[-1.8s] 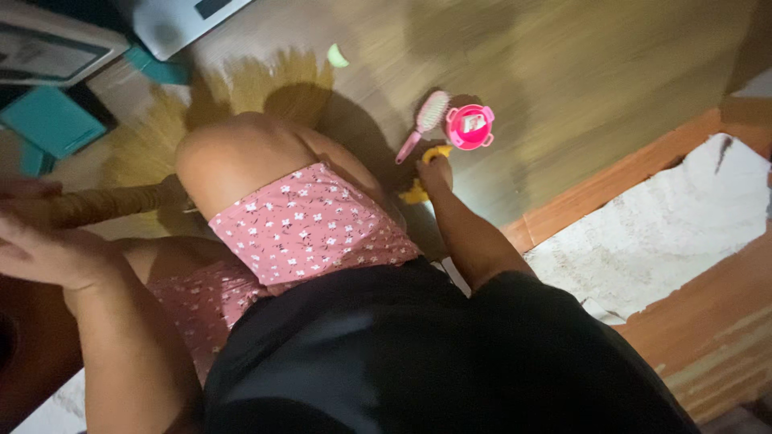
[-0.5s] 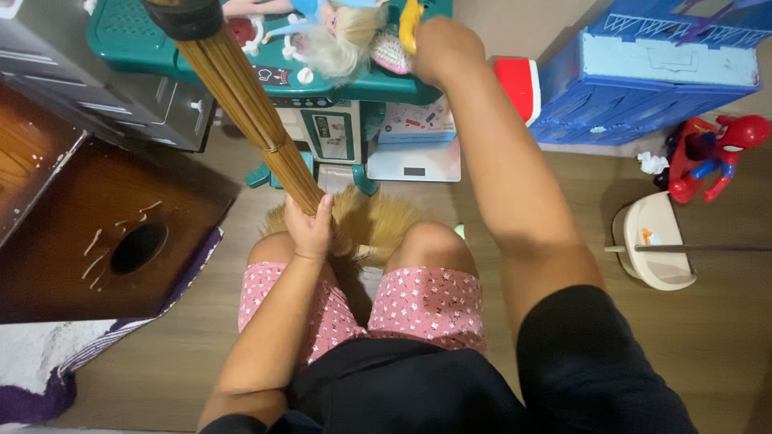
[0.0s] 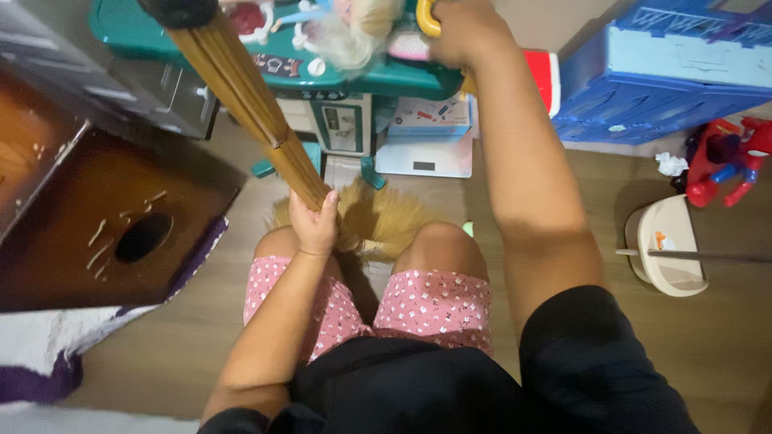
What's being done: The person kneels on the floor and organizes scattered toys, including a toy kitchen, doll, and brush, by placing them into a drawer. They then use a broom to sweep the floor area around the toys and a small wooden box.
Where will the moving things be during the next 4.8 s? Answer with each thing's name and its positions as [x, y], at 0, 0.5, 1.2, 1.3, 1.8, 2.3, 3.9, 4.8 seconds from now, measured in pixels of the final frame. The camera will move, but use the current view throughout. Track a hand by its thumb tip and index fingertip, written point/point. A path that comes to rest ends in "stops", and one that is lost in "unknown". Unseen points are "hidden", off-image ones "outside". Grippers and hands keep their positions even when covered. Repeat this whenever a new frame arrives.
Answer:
straw broom: [296, 169] [352, 203] [393, 341] [393, 341] [393, 341] [393, 341] [393, 341] [358, 234]
pink hairbrush: [413, 46] [473, 2] [404, 48] [310, 96] [323, 13] [299, 9] [295, 21] [295, 21]
yellow plastic toy: [434, 30] [496, 10] [447, 54] [352, 102] [440, 87] [423, 4] [145, 8] hidden
left hand: [333, 192]/[318, 182] [380, 233]/[363, 200] [373, 167]/[372, 145] [333, 109]/[333, 91] [294, 33]/outside [285, 56]/outside [336, 257]/[334, 218] unknown
right hand: [440, 52]/[442, 27] [481, 28]/[489, 2] [442, 53]/[454, 31] [352, 113]/[344, 88] [427, 87]/[446, 90] [439, 40]/[432, 13] [497, 170]/[494, 164] [566, 350]/[560, 358]

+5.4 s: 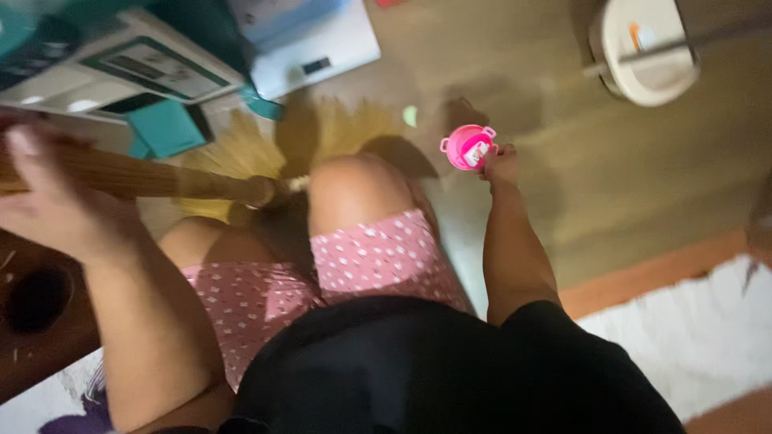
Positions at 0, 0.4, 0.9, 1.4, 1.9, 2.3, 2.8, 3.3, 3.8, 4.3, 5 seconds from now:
straw broom: [163, 180] [161, 202] [154, 201] [157, 206] [156, 205] [160, 208] [159, 209] [155, 212] [138, 212] [182, 285] outside
pink toy pot: [468, 147] [367, 67] [342, 42] [342, 42] [342, 42] [342, 42] [342, 42] [342, 42] [353, 26] [287, 53] outside
small pale green toy piece: [410, 116] [410, 116] [410, 116] [406, 130] [359, 25] [352, 37] outside stops
left hand: [35, 144]/[46, 132] [16, 160]/outside outside outside outside outside outside outside outside [0, 375]/outside unknown
right hand: [489, 146]/[490, 151] [389, 62]/[394, 63] [419, 117]/[433, 100] [409, 126]/[415, 111] [360, 32]/[367, 17] [361, 32]/[368, 33] [377, 38]/[376, 30] [386, 44]/[388, 47] [389, 24]/[391, 28] [367, 25]/[371, 48] outside

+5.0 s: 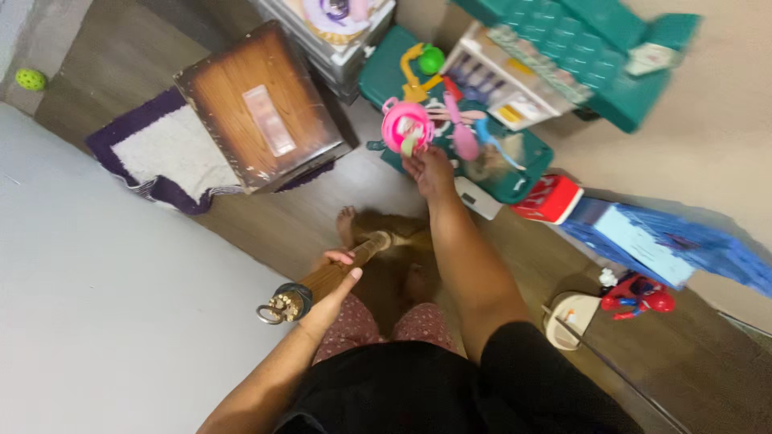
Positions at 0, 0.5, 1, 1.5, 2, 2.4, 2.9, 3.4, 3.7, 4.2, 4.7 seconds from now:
straw broom: [356, 259] [288, 193] [271, 207] [314, 226] [272, 204] [176, 181] [209, 235] [208, 247] [138, 215] outside outside
pink toy pot: [407, 127] [396, 74] [385, 71] stops
left hand: [359, 269]/[349, 261] [290, 216]/[281, 202] [249, 203]/[239, 197] [314, 240]/[311, 217] [181, 131]/[186, 125] [94, 71]/[103, 72] [143, 103]/[148, 102] [117, 95]/[124, 93] [92, 66]/[97, 65] outside outside
right hand: [420, 148]/[419, 146] [403, 100]/[403, 93] [313, 188]/[312, 185] [318, 251]/[328, 217] [251, 212]/[267, 202] [156, 163]/[176, 157] [183, 218]/[208, 223] [191, 219]/[218, 225] [103, 206]/[139, 195] outside outside

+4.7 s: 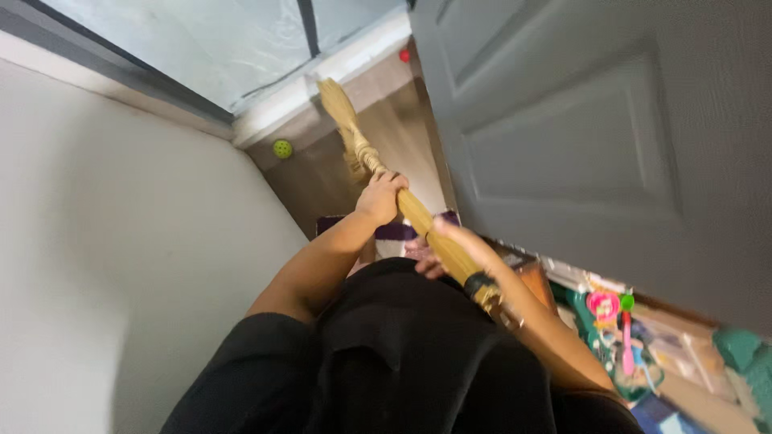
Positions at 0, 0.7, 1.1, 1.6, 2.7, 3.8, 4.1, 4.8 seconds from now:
straw broom: [388, 183] [321, 334] [290, 352] [286, 332] [285, 300] [387, 347] [408, 350] [447, 333]
left hand: [396, 198]/[406, 189] [335, 331]/[323, 319] [302, 406]/[298, 402] [287, 382]/[282, 378] [244, 350]/[243, 341] [334, 324]/[336, 313] [381, 327]/[383, 316] [486, 339]/[516, 313]
right hand: [436, 221]/[418, 228] [377, 340]/[366, 330] [307, 357]/[309, 353] [312, 330]/[315, 332] [289, 313]/[292, 313] [388, 381]/[393, 367] [408, 378]/[406, 366] [432, 350]/[434, 340]

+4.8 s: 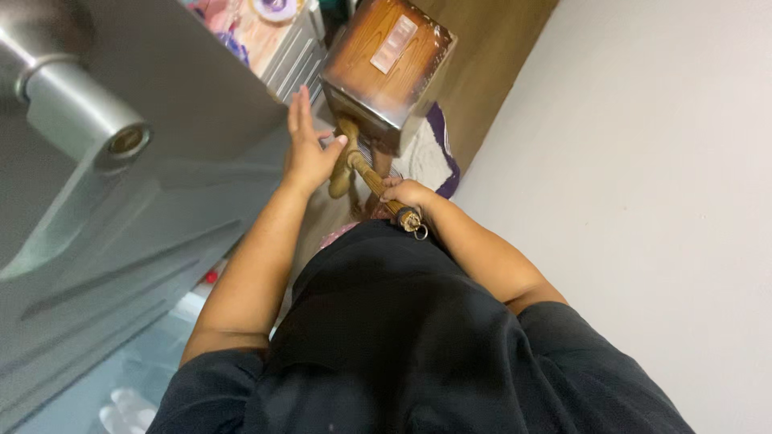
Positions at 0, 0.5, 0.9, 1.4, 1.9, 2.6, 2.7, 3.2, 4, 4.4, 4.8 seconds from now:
straw broom: [368, 176] [255, 124] [270, 105] [302, 119] [210, 80] [8, 99] [1, 103] outside outside outside outside
gray panel door: [127, 205] outside outside outside outside [71, 273] stops
green perforated ball: [136, 71] [136, 71] [136, 71] [136, 71] [136, 71] [136, 71] [136, 71] [136, 71] [136, 71] [196, 40] hidden
left hand: [342, 143]/[300, 89] [180, 26]/outside [188, 20]/[182, 4] [196, 151]/[180, 136] [133, 276]/[115, 237] [140, 239]/[142, 245] [143, 246]/[151, 255] [113, 202]/[126, 209] outside outside outside
right hand: [383, 201]/[376, 193] [246, 148]/[256, 140] [270, 133]/[275, 125] [327, 138]/[322, 132] [256, 90]/[246, 83] [51, 115]/[51, 99] [46, 116]/[41, 103] outside [135, 74]/[152, 69] [193, 55]/[195, 41] [200, 39]/[205, 28]

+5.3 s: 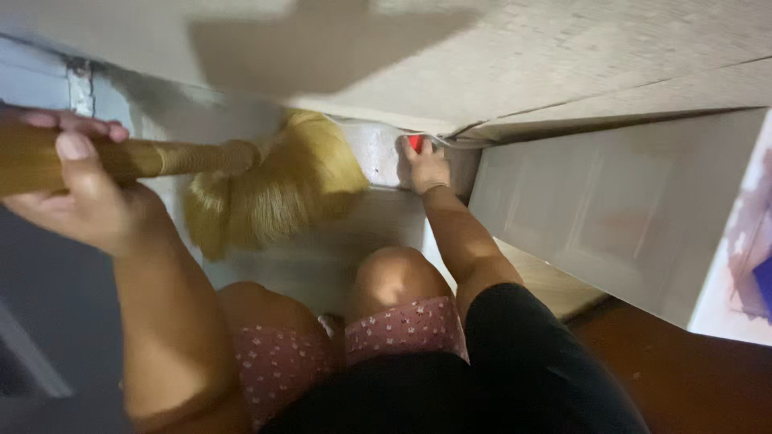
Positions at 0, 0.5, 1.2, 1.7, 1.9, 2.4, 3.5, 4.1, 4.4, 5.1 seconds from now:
straw broom: [163, 158] [170, 167] outside outside outside outside outside outside outside outside
small red round toy: [415, 143] [428, 155] outside outside outside outside stops
left hand: [78, 139]/[62, 128] [93, 150]/[66, 140] outside outside unknown
right hand: [421, 171]/[406, 139] [419, 185]/[420, 151] outside outside outside outside outside outside outside outside

